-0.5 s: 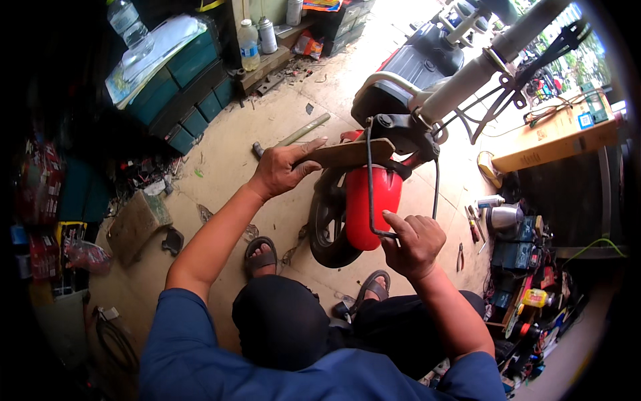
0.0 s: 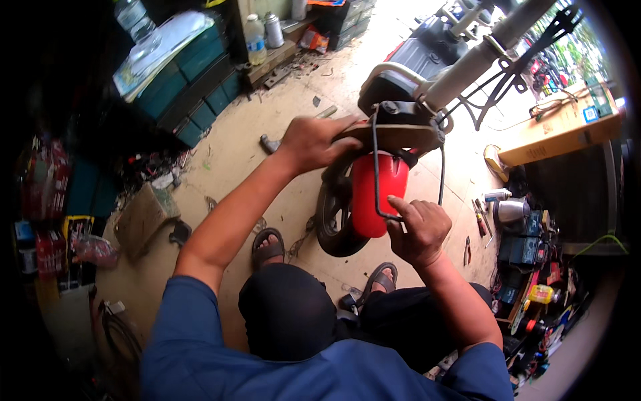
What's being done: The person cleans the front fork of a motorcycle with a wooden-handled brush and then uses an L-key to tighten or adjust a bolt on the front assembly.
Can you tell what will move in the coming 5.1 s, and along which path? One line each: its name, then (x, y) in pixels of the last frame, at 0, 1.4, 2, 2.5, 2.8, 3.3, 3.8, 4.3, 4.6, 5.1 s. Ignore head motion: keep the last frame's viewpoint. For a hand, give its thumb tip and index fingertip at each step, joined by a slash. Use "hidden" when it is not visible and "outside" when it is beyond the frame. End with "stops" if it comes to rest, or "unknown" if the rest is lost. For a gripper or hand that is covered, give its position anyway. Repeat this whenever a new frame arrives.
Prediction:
wooden-handled wire brush: (386, 136) (363, 139) (343, 144) (358, 140) (347, 143) (377, 139) (358, 137) (328, 148) (354, 137) (322, 136)
left hand: (354, 148)/(354, 121) (337, 150)/(341, 125) (319, 156)/(321, 133) (333, 150)/(337, 127) (328, 154)/(329, 133) (342, 151)/(345, 126) (330, 156)/(331, 135) (315, 163)/(315, 146) (327, 154)/(328, 135) (304, 164)/(306, 163)

